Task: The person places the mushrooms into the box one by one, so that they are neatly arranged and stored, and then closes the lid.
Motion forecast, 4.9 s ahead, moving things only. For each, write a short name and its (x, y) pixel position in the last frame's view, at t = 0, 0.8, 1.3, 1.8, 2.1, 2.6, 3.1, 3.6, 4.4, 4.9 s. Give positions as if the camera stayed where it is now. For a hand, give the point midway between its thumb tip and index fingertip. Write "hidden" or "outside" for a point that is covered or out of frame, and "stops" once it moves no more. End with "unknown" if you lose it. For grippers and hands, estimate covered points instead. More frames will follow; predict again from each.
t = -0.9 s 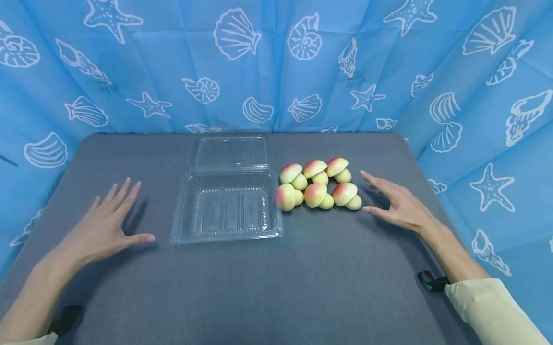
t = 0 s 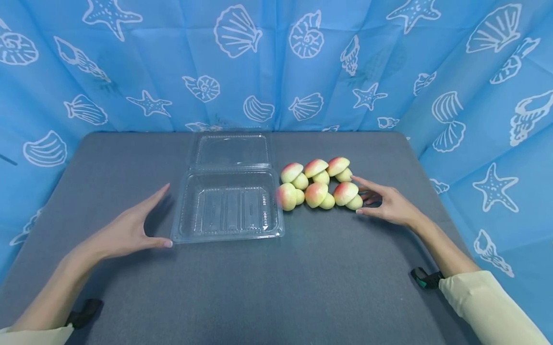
yellow toy mushroom with red-tinged cap: (348, 196) (351, 194) (358, 184) (350, 180) (339, 178) (316, 175) (294, 175) (259, 184) (220, 201) (210, 211)
left hand: (177, 213) (195, 213) (194, 211) unknown
right hand: (360, 195) (360, 195) (366, 183) (359, 180) (348, 178) (325, 175) (302, 175) (269, 183) (228, 199) (217, 210)

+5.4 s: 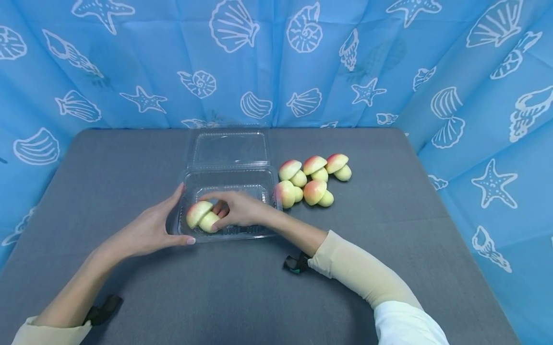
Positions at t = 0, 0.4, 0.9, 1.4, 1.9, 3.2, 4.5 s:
right hand: (210, 215) (211, 215) (218, 207) (238, 196) (264, 187) (329, 180) (326, 193)

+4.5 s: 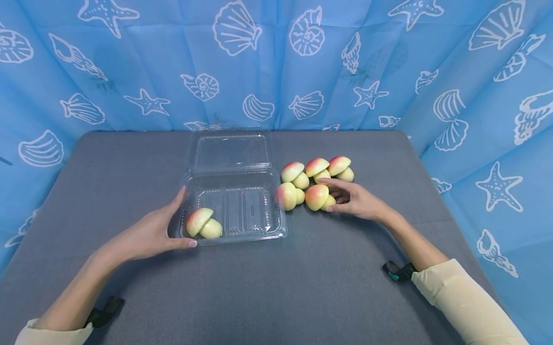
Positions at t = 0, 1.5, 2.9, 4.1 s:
yellow toy mushroom with red-tinged cap: (320, 197) (312, 195) (260, 199) (233, 216)
right hand: (328, 196) (322, 194) (267, 197) (239, 212)

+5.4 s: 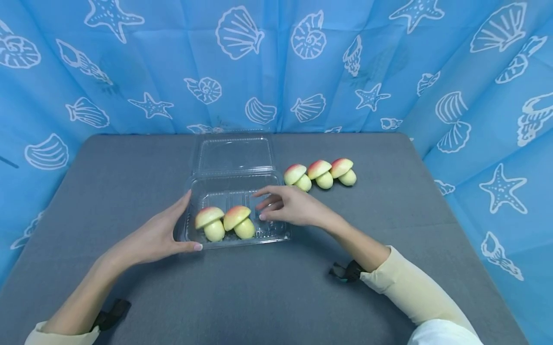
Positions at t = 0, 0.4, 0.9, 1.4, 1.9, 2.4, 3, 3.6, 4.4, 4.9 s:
yellow toy mushroom with red-tinged cap: (344, 172) (344, 172) (344, 172) (344, 172) (344, 172) (344, 172) (344, 172) (342, 169) (350, 159) (347, 154)
right hand: (262, 207) (281, 194) (308, 185) (327, 175) (342, 167) (354, 166) (350, 168) (348, 168) (357, 155) (355, 150)

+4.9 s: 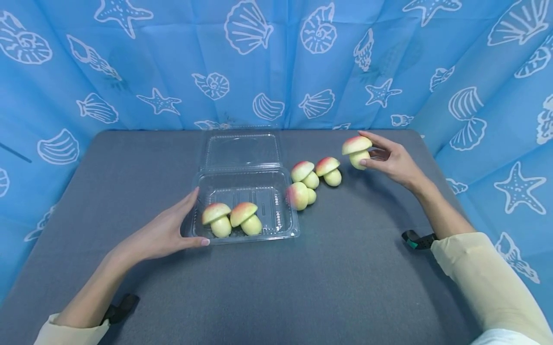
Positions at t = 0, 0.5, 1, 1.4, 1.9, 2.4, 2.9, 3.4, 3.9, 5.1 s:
yellow toy mushroom with red-tinged cap: (358, 151) (339, 153) (315, 159) (297, 166) (273, 170) (256, 175) (240, 181) (228, 189) (217, 192) (222, 196)
right hand: (365, 147) (346, 149) (322, 157) (303, 162) (279, 167) (263, 170) (244, 178) (233, 186) (227, 187) (241, 188)

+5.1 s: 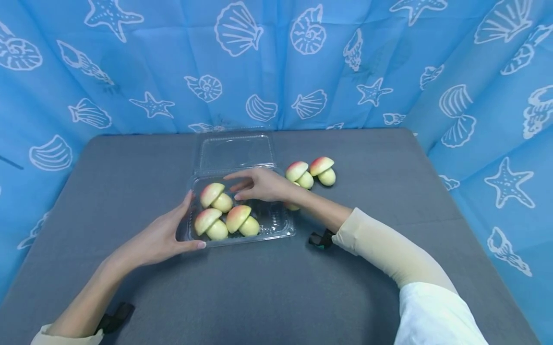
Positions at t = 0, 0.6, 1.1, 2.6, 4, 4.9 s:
yellow toy mushroom with red-tinged cap: (323, 171) (323, 171) (323, 171) (323, 171) (323, 164) (325, 152)
right hand: (235, 189) (252, 182) (275, 175) (330, 158) (330, 165) (333, 153)

